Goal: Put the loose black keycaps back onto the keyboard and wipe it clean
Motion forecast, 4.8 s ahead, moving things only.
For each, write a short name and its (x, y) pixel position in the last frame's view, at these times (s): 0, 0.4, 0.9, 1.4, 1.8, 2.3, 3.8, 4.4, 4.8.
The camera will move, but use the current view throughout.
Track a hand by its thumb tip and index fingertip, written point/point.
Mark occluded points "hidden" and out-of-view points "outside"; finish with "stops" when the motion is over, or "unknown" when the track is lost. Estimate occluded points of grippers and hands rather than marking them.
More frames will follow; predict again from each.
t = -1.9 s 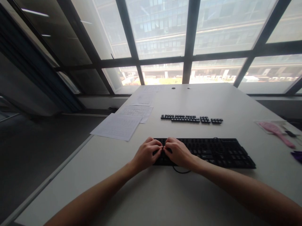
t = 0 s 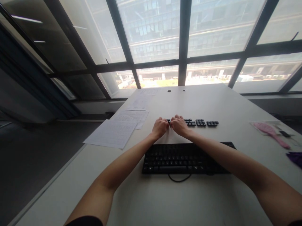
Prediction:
black keycap: hidden (164, 128) (165, 130) (165, 151) (165, 153) (166, 154) hidden hidden hidden
black keycap: hidden (169, 126) (174, 130) (171, 150) (168, 153) (168, 155) hidden hidden hidden
black keycap: hidden hidden hidden (173, 124) (173, 124) (173, 124) (173, 124) (173, 125) (172, 134)
black keycap: hidden hidden hidden (176, 124) (176, 124) (176, 124) (176, 124) (176, 125) (177, 134)
left hand: (167, 126)/(169, 128) (164, 128)/(167, 125) (166, 131)/(168, 129) (164, 151)/(166, 148) (165, 153)/(167, 153) (165, 154)/(167, 155) (169, 128)/(171, 127) (173, 126)/(175, 127) (172, 134)/(173, 134)
right hand: (171, 124)/(171, 127) (169, 126)/(169, 128) (175, 130)/(174, 132) (173, 149)/(172, 150) (170, 154)/(169, 155) (170, 155)/(169, 157) (180, 125)/(178, 126) (176, 125)/(175, 128) (178, 133)/(177, 134)

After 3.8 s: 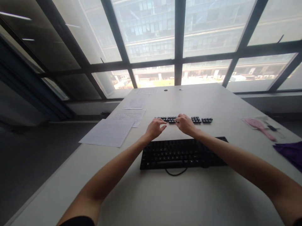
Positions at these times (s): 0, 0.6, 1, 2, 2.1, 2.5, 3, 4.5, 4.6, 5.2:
black keycap: (169, 122) (170, 123) (169, 131) (171, 149) hidden hidden hidden hidden hidden hidden
black keycap: (172, 122) (172, 122) (174, 130) (173, 149) hidden hidden hidden hidden hidden hidden
left hand: (166, 126)/(167, 125) (170, 124)/(171, 125) (169, 131)/(170, 131) (170, 150)/(172, 152) (170, 151)/(172, 153) (171, 153)/(174, 153) (171, 154)/(174, 153) (175, 121)/(176, 120) (175, 122)/(176, 121) (175, 126)/(176, 126)
right hand: (177, 122)/(175, 123) (172, 123)/(172, 126) (174, 130)/(173, 131) (174, 150)/(173, 153) (174, 151)/(173, 154) (173, 151)/(173, 155) (173, 151)/(174, 155) (182, 121)/(180, 122) (180, 122)/(178, 123) (179, 125)/(179, 126)

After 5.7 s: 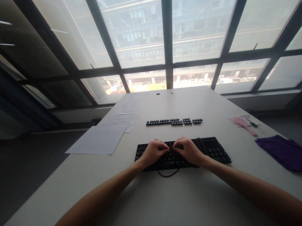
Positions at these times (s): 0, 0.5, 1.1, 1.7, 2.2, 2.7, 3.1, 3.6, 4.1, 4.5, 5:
black keycap: (173, 124) (173, 124) (173, 124) (173, 124) (173, 124) (172, 123) (172, 126) (177, 148) (178, 149) (178, 149) hidden
black keycap: (175, 124) (175, 124) (175, 124) (175, 124) (175, 124) (175, 123) (176, 126) (180, 147) (181, 148) stops
left hand: (169, 151)/(170, 151) (169, 151)/(171, 152) (171, 154)/(172, 156) (169, 154)/(171, 157) (166, 136)/(168, 134) (173, 125)/(174, 126) (172, 127)/(174, 127) (177, 150)/(179, 150) (178, 150)/(179, 151) (178, 149)/(180, 153) (178, 151)/(180, 155)
right hand: (175, 149)/(173, 150) (175, 150)/(173, 152) (173, 153)/(173, 156) (174, 153)/(174, 156) (179, 132)/(176, 132) (176, 125)/(175, 127) (177, 127)/(176, 129) (183, 148)/(181, 148) (182, 149)/(181, 151) (182, 150)/(181, 152) (181, 151)/(182, 154)

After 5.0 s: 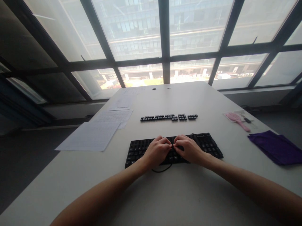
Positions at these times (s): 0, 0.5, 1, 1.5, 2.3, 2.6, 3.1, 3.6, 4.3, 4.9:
black keycap: (173, 120) (173, 120) (173, 120) (173, 120) (172, 123) (176, 136) (178, 144) (179, 144) hidden hidden
black keycap: (176, 120) (176, 120) (176, 120) (176, 120) (176, 121) (179, 130) (182, 144) (182, 144) hidden hidden
left hand: (171, 148)/(173, 151) (171, 149)/(174, 150) (171, 149)/(173, 150) (168, 132)/(171, 131) (173, 122)/(174, 123) (176, 136)/(177, 136) (178, 145)/(180, 145) (179, 146)/(180, 147) (179, 147)/(181, 150) (170, 143)/(176, 144)
right hand: (175, 147)/(175, 150) (176, 148)/(175, 150) (175, 148)/(176, 151) (180, 127)/(178, 128) (177, 122)/(176, 125) (181, 130)/(180, 132) (184, 144)/(183, 145) (184, 144)/(183, 148) (184, 146)/(184, 148) (188, 144)/(182, 147)

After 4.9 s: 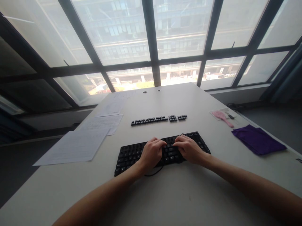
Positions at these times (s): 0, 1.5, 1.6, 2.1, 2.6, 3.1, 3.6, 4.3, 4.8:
black keycap: (171, 120) (173, 128) (176, 134) (180, 143) (179, 143) hidden hidden hidden hidden
black keycap: (173, 120) (178, 126) (181, 131) (183, 142) (183, 142) hidden hidden hidden hidden
left hand: (161, 145)/(167, 146) (173, 127)/(174, 128) (176, 134)/(176, 134) (179, 145)/(180, 144) (179, 145)/(181, 145) (180, 145)/(181, 146) (180, 146)/(182, 147) (179, 146)/(182, 145) (174, 122)/(176, 120)
right hand: (178, 145)/(172, 148) (179, 126)/(178, 127) (183, 131)/(182, 132) (184, 143)/(183, 144) (184, 142)/(183, 146) (183, 142)/(183, 146) (184, 145)/(183, 148) (184, 144)/(181, 146) (185, 120)/(182, 120)

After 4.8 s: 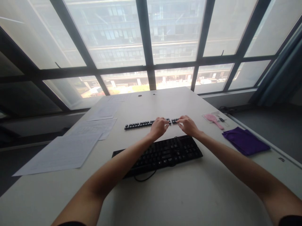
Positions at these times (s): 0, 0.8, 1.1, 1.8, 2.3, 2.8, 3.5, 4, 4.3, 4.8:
black keycap: (170, 123) (170, 124) (171, 124) (179, 144) (180, 144) (181, 145) (181, 145) hidden hidden hidden
black keycap: (173, 123) (174, 124) (181, 129) (184, 143) (183, 143) (183, 143) (183, 143) hidden hidden hidden
left hand: (168, 125)/(170, 124) (170, 124)/(171, 126) (172, 125)/(173, 126) (178, 145)/(180, 146) (179, 145)/(181, 146) (181, 147)/(182, 147) (181, 146)/(181, 146) (181, 146)/(181, 148) (180, 148)/(180, 150) (174, 124)/(175, 122)
right hand: (179, 124)/(176, 123) (175, 124)/(174, 127) (182, 129)/(182, 130) (184, 143)/(183, 145) (184, 144)/(183, 147) (185, 144)/(184, 147) (184, 144)/(183, 147) (185, 145)/(183, 148) (186, 147)/(185, 149) (183, 123)/(180, 123)

